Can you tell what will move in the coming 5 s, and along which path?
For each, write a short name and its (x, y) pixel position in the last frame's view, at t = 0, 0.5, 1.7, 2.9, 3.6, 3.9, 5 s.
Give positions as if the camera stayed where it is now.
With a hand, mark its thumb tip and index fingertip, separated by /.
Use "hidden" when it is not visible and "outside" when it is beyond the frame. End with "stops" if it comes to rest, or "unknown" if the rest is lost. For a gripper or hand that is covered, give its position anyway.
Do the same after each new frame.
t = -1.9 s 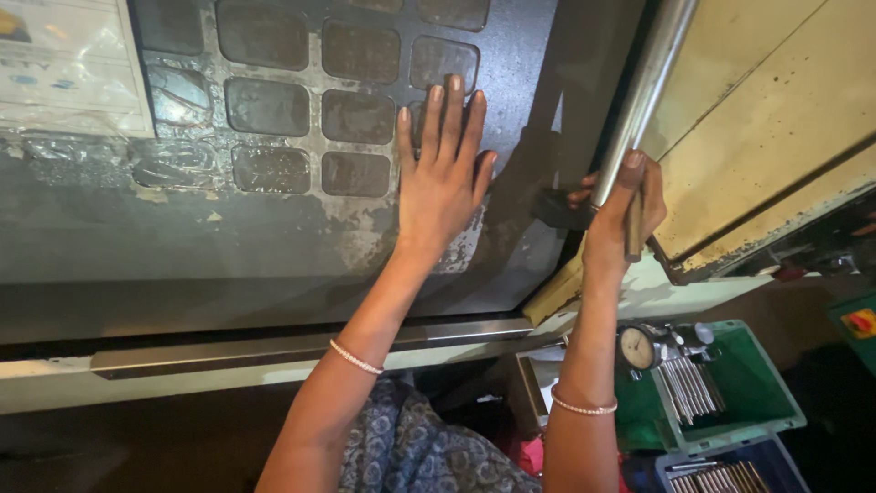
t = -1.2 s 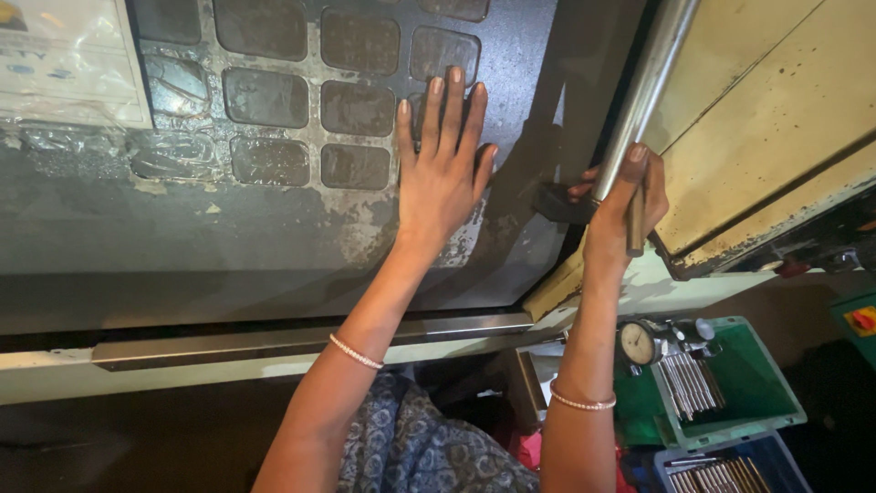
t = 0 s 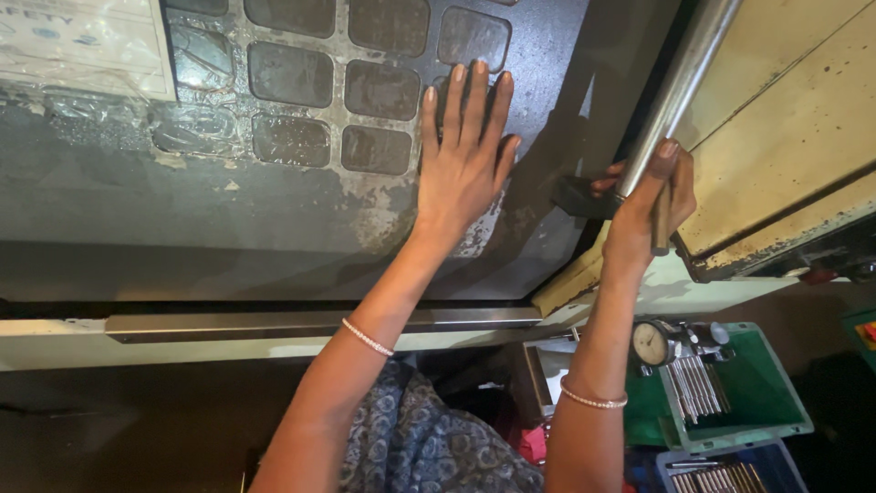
grey sliding machine door with window grid and steel handle: (405, 153) (405, 153) (405, 153) (405, 153) (405, 153) (429, 155) (143, 172)
dull brownish metal rod: (661, 219) (661, 216) (660, 217) (661, 215) (655, 244) (621, 311) (547, 315)
left hand: (516, 137)/(503, 77) (514, 137)/(502, 75) (516, 138)/(511, 80) (516, 138)/(510, 80) (670, 129)/(631, 61) (716, 117)/(695, 117) (503, 116)/(489, 98)
right hand: (673, 147)/(645, 141) (671, 143)/(643, 138) (671, 145)/(644, 141) (673, 145)/(644, 138) (684, 179)/(690, 157) (649, 258)/(661, 239) (546, 292)/(540, 292)

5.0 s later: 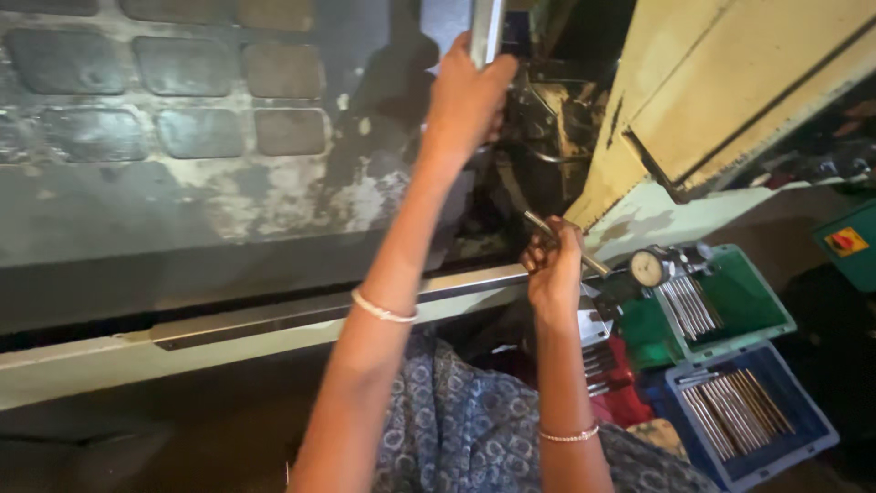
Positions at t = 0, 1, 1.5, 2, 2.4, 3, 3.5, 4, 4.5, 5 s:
grey sliding machine door with window grid and steel handle: (255, 133) outside outside outside outside outside outside outside outside outside
dull brownish metal rod: (565, 242) (292, 105) (286, 86) (264, 84) (255, 48) (233, 37) (232, 43) (234, 39) (238, 40) (203, 29)
shiny machined metal rod: hidden (275, 82) (289, 103) (306, 93) (289, 127) (308, 114) (306, 116) (305, 119) (302, 120) (295, 172)
left hand: (507, 62)/(491, 52) (99, 24)/(84, 39) (108, 26)/(104, 43) (101, 29)/(106, 37) (112, 26)/(115, 35) (111, 23)/(119, 28) (109, 27)/(112, 31) (97, 33)/(101, 35) (87, 32)/(93, 36) outside
right hand: (562, 222)/(556, 224) (319, 98)/(309, 109) (347, 79)/(326, 80) (319, 74)/(302, 79) (284, 83)/(287, 92) (289, 85)/(297, 77) (285, 85)/(290, 78) (284, 88)/(291, 81) (281, 89)/(293, 78) (283, 136)/(281, 136)

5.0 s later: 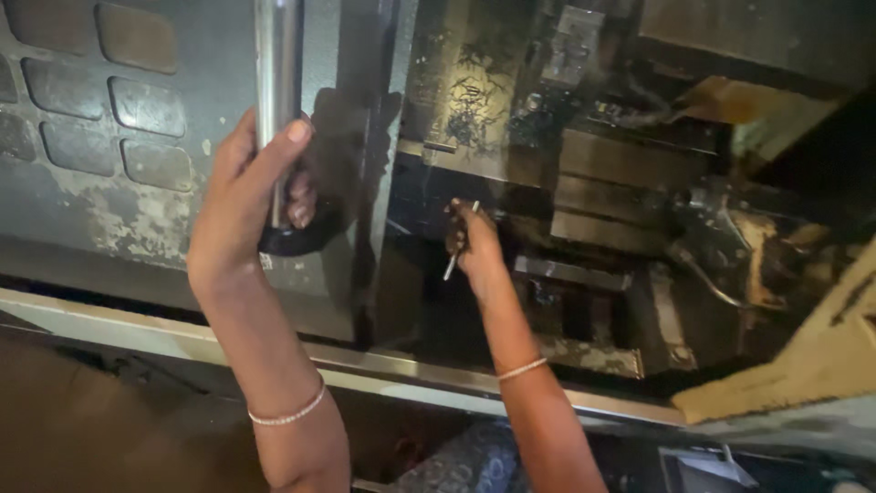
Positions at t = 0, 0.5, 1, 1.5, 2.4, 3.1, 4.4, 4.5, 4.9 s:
grey sliding machine door with window grid and steel handle: (130, 162) (202, 178) (387, 211) (539, 233) (555, 233) (540, 225) stops
shiny machined metal rod: (461, 241) (512, 326) (651, 406) outside outside (755, 490) (766, 484) (768, 483) (776, 484)
left hand: (302, 127)/(299, 127) (390, 156)/(386, 143) (667, 205)/(631, 191) outside/(847, 199) outside/(865, 192) unknown
right hand: (461, 206)/(459, 205) (517, 281)/(515, 282) (657, 346)/(656, 363) outside outside (744, 480)/(752, 471) (734, 487)/(745, 474) (735, 488)/(747, 475) (743, 485)/(751, 479)

